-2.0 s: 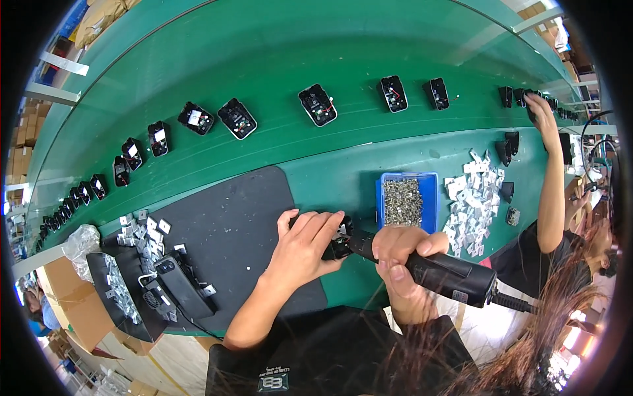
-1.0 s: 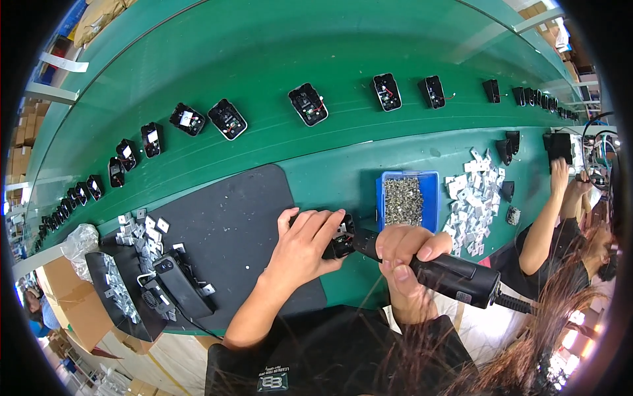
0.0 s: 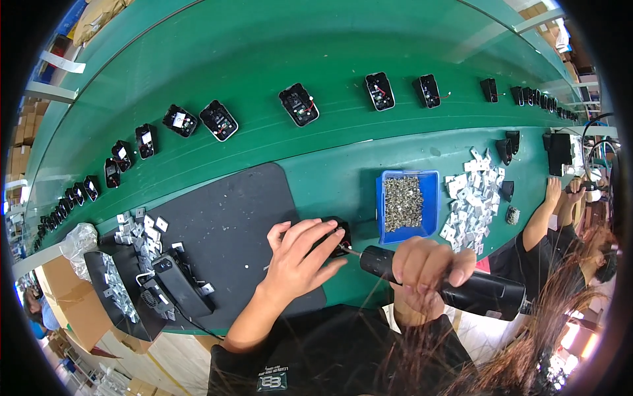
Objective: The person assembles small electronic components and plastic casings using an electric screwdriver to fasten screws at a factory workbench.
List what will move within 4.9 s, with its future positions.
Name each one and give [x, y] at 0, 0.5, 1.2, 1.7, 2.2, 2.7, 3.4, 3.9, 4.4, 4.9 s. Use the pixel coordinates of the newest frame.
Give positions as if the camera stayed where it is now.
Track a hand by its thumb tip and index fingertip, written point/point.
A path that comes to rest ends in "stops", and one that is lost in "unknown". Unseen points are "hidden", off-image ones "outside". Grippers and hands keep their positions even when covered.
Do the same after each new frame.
black electric screwdriver: [450, 283] [461, 293] [443, 271] [439, 270] [501, 276] [493, 222] [497, 214] [489, 221] [490, 226] [502, 248]
black plastic casing: [332, 236] [337, 233] [344, 232] [349, 232] [347, 172] [273, 104] stops
black plastic casing: [219, 120] [219, 120] [219, 120] [219, 120] [219, 120] [216, 122] [213, 124] [357, 231] stops
small square metal plate: [207, 288] [207, 288] [207, 288] [207, 288] [207, 288] [207, 288] [207, 288] [207, 288] [215, 293] [314, 263]
left hand: [341, 264]/[338, 233] [346, 263]/[348, 251] unknown
right hand: [416, 297]/[454, 277] [434, 314]/[472, 297] [396, 264]/[429, 254] [389, 263]/[419, 257] [493, 302]/[520, 280] [461, 205]/[489, 196] [475, 203]/[497, 187] [485, 214]/[507, 198] [493, 225]/[515, 206] [483, 240]/[508, 218]

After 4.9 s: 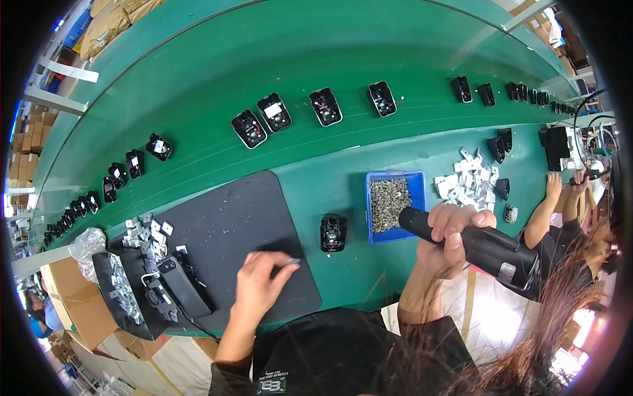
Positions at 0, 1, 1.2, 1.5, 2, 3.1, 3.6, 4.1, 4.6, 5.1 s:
black electric screwdriver: [473, 246] [465, 271] [464, 271] [458, 270] [424, 262] [410, 266] [405, 257] [397, 275] [413, 227] [490, 261]
black plastic casing: [333, 233] [333, 233] [333, 233] [333, 233] [333, 236] [335, 235] [333, 236] [336, 233] [334, 229] [189, 160]
small square metal plate: [294, 261] hidden hidden hidden hidden hidden hidden hidden hidden [185, 159]
left hand: [294, 268]/[286, 262] [351, 260]/[348, 233] [353, 262]/[351, 247] [351, 263]/[347, 251] [333, 269]/[330, 219] [338, 257]/[340, 215] [333, 257]/[340, 215] [337, 255]/[342, 213] [337, 249]/[342, 206] [202, 179]/[180, 148]
right hand: [452, 238]/[478, 216] [453, 293]/[478, 258] [451, 295]/[476, 261] [440, 296]/[464, 263] [376, 259]/[407, 242] [362, 255]/[387, 247] [354, 262]/[373, 248] [354, 266]/[378, 253] [359, 241]/[384, 220] [481, 272]/[518, 243]

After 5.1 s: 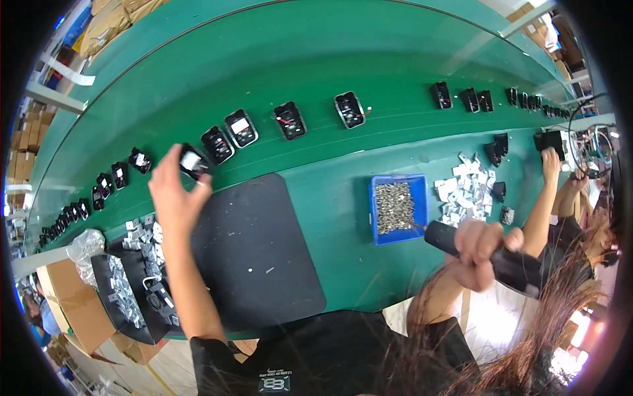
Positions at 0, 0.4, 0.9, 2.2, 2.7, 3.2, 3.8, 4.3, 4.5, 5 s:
black electric screwdriver: [489, 257] [470, 215] [448, 188] [485, 230] [485, 230] [485, 231] [481, 232] [486, 229] stops
black plastic casing: [194, 161] [184, 160] [172, 158] stops
black plastic casing: [218, 145] [218, 145] [309, 234] [321, 230] [321, 230] [323, 224] [323, 219] [327, 218] [328, 210] [328, 210]
small square metal plate: [190, 160] [182, 158] [171, 155] stops
small square metal plate: hidden hidden hidden [184, 204] [319, 235] [323, 222] [327, 225] [330, 228] [332, 229] [318, 227]
left hand: [206, 181]/[185, 150] [217, 166]/[199, 123] [318, 263]/[310, 215] [180, 210]/[178, 204] [310, 245]/[310, 235] [317, 230]/[313, 225] [317, 225]/[318, 212] [319, 225]/[319, 219] [323, 236]/[323, 232] [310, 235]/[308, 228]
right hand: [481, 268]/[515, 239] [443, 202]/[469, 183] [417, 179]/[441, 158] [467, 228]/[493, 196] [466, 230]/[490, 205] [464, 238]/[488, 210] [458, 239]/[482, 210] [462, 237]/[485, 207] stops

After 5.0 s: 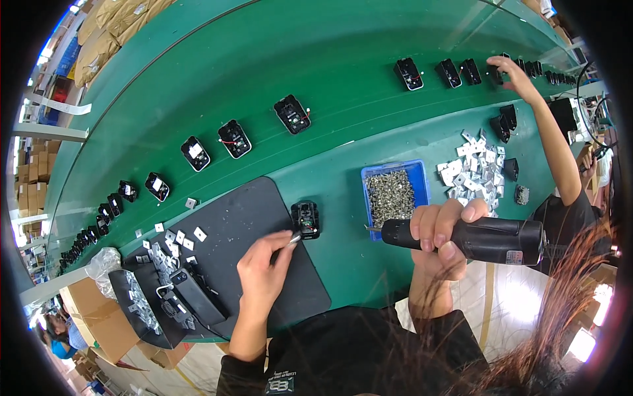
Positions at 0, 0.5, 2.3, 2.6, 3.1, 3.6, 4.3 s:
black electric screwdriver: [467, 239] [458, 240] [428, 245] [405, 234] [402, 226] [396, 232] [407, 222]
black plastic casing: [306, 220] [314, 222] [319, 214] [322, 220] [327, 219] [329, 218] [336, 214]
left hand: [290, 245]/[286, 240] [305, 222]/[303, 199] [339, 254]/[332, 223] [327, 244]/[317, 200] [331, 238]/[324, 198] [335, 237]/[327, 198] [338, 233]/[332, 193]
right hand: [438, 250]/[468, 212] [434, 257]/[456, 218] [416, 277]/[438, 240] [358, 238]/[387, 217] [356, 229]/[382, 207] [344, 230]/[373, 217] [355, 233]/[380, 215]

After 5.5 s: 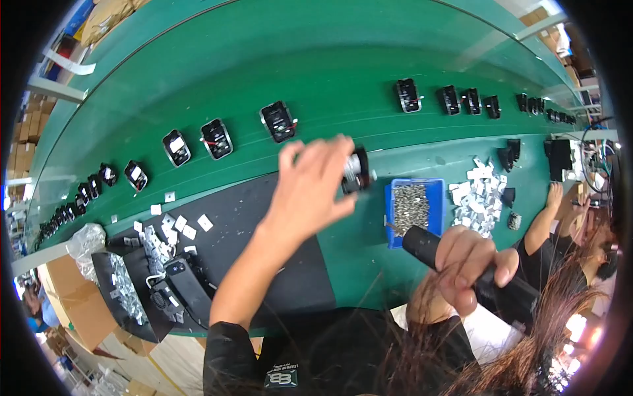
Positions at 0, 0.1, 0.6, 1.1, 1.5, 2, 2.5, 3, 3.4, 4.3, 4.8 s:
black electric screwdriver: [475, 276] [495, 262] [472, 207] [485, 214] [489, 225] [489, 235] [498, 242] [498, 247] [496, 251] [496, 260] [499, 258]
black plastic casing: [352, 170] [340, 118] [319, 113] stops
black plastic casing: [217, 139] [217, 139] [217, 139] [221, 138] [340, 224] [345, 223] [345, 223] [351, 221] [352, 222] [364, 226] [364, 226]
small square metal plate: [170, 196] [170, 196] hidden hidden hidden [161, 196] [190, 190] [359, 224] [357, 221] hidden hidden
left hand: [349, 191]/[350, 142] [334, 147]/[332, 99] [214, 154]/[193, 105] [220, 166]/[201, 126] [333, 255]/[341, 203] [160, 199]/[153, 192] [187, 202]/[183, 198] [348, 230]/[347, 224] [348, 222]/[345, 208] [378, 254]/[379, 241] [383, 256]/[382, 239]
right hand: [459, 298]/[506, 275] [471, 262]/[509, 241] [433, 188]/[467, 176] [451, 195]/[484, 184] [472, 215]/[496, 196] [476, 231]/[501, 209] [479, 239]/[505, 214] [479, 246]/[504, 226] [477, 260]/[502, 233] [486, 283]/[503, 247] [489, 279]/[507, 246]

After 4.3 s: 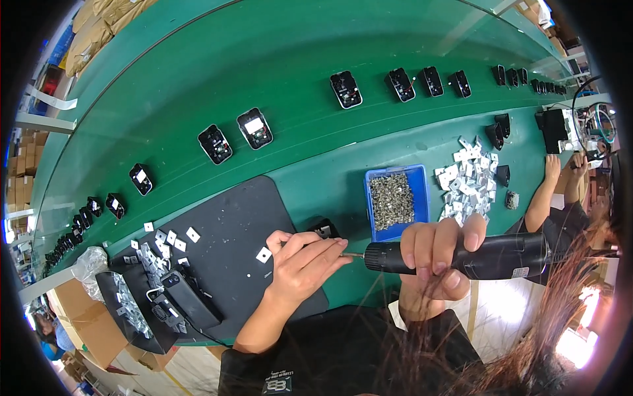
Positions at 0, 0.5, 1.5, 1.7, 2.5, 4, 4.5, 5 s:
black electric screwdriver: [461, 257] [464, 255] [418, 246] [414, 247] [469, 201] [491, 215] [510, 237] [509, 240]
black plastic casing: [322, 232] [322, 232] [330, 231] [331, 230] [284, 107] [275, 106] stops
black plastic casing: [215, 144] [215, 144] [215, 144] [215, 144] [215, 144] [354, 217] [362, 213] [371, 208]
left hand: [345, 258]/[341, 244] [351, 258]/[345, 242] [342, 251]/[329, 209] [342, 249]/[330, 209] [287, 127]/[275, 86] [351, 245]/[352, 198] [398, 228]/[404, 209] [397, 231]/[402, 221]
right hand: [449, 285]/[471, 241] [453, 280]/[474, 241] [366, 244]/[397, 227] [363, 247]/[393, 229] [438, 186]/[466, 170] [470, 213]/[493, 190] [500, 246]/[522, 220] [501, 258]/[522, 229]

